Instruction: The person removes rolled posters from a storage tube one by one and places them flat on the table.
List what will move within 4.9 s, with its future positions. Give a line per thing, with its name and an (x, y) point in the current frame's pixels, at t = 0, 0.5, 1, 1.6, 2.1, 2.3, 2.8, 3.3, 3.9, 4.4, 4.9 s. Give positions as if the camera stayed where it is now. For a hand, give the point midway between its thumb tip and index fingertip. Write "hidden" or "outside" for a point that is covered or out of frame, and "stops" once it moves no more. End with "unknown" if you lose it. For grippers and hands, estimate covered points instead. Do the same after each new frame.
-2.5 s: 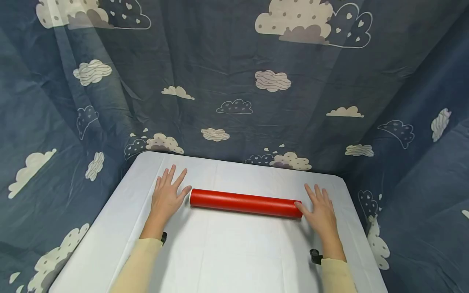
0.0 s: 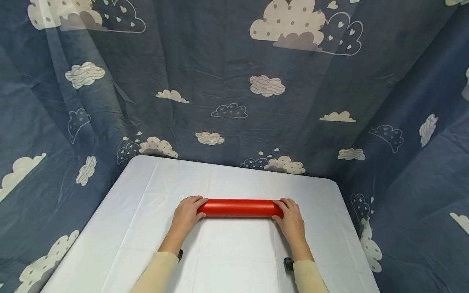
right hand: (280, 208) (279, 205) (277, 201) (276, 199) (276, 199) (275, 198) (268, 195) (250, 195) (229, 205) (214, 210) (214, 213)

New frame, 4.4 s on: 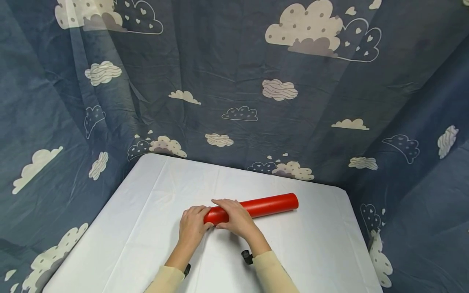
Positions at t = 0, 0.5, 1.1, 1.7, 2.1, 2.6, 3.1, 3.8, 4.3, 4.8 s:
red storage tube: (244, 210) (244, 210) (245, 211) (245, 212) (245, 211) (246, 211) (248, 210) (255, 208) (259, 207) (262, 206)
white rolled poster: hidden hidden hidden (188, 222) (189, 223) (189, 224) (191, 223) (195, 223) (197, 222) (200, 223)
left hand: (219, 215) (219, 215) (211, 211) (196, 215) (197, 217) stops
right hand: (221, 212) (220, 215) (221, 215) (221, 216) (220, 217) (219, 217) (223, 217) (230, 214) (235, 213) (240, 213)

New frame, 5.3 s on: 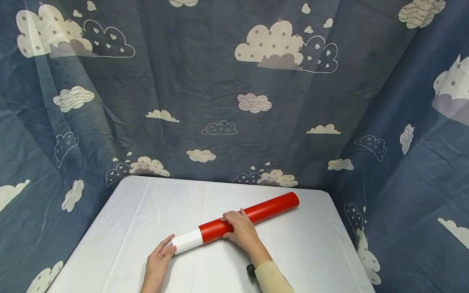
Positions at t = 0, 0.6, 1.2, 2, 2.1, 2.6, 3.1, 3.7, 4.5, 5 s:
red storage tube: (251, 216) (254, 215) (257, 214) (261, 213) (261, 212) (264, 212) (267, 211) (270, 210) (274, 209) (280, 208)
white rolled poster: (187, 241) (189, 240) (191, 239) (194, 239) (194, 238) (196, 238) (197, 238) (200, 237) (202, 237) (205, 236)
right hand: (229, 226) (233, 225) (236, 224) (240, 222) (241, 222) (244, 220) (247, 220) (251, 219) (255, 217) (261, 216)

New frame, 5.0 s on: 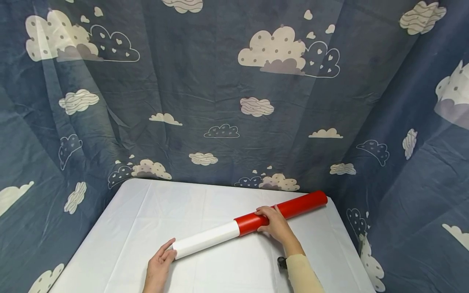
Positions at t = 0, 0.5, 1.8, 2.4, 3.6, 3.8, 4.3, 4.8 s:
white rolled poster: (207, 239) (208, 238) (210, 239) (209, 239) (205, 241) (203, 242) (201, 243) (197, 243)
left hand: (182, 242) (183, 242) (180, 243) (177, 244) (169, 249) (167, 249) (161, 251) (153, 253)

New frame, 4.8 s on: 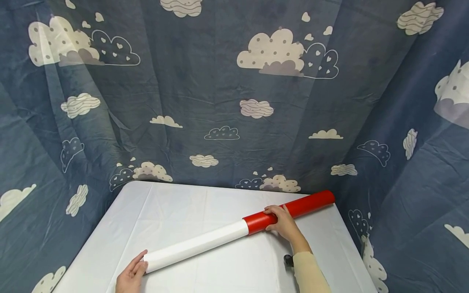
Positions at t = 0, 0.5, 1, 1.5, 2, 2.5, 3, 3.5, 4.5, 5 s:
red storage tube: (290, 211) (291, 211) (290, 211) (290, 211) (292, 215) (295, 225) (295, 244) stops
white rolled poster: (198, 245) (193, 245) (187, 241) stops
left hand: (154, 255) (145, 253) (139, 234) stops

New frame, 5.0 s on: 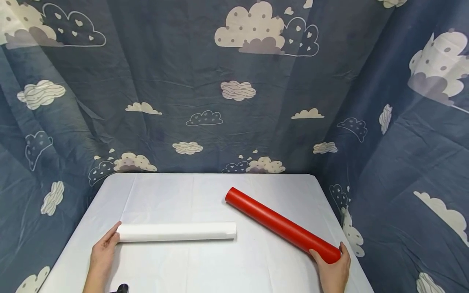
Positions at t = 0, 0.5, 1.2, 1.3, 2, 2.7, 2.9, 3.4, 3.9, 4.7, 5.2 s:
red storage tube: (278, 224) (278, 224) (275, 213) (274, 213) (267, 201) (256, 192) (251, 188) (238, 183) (231, 180) (225, 178) (225, 179)
right hand: (333, 245) (332, 245) (325, 226) (324, 224) (314, 207) (301, 194) (296, 190) (282, 181) (273, 176) (268, 173) (274, 173)

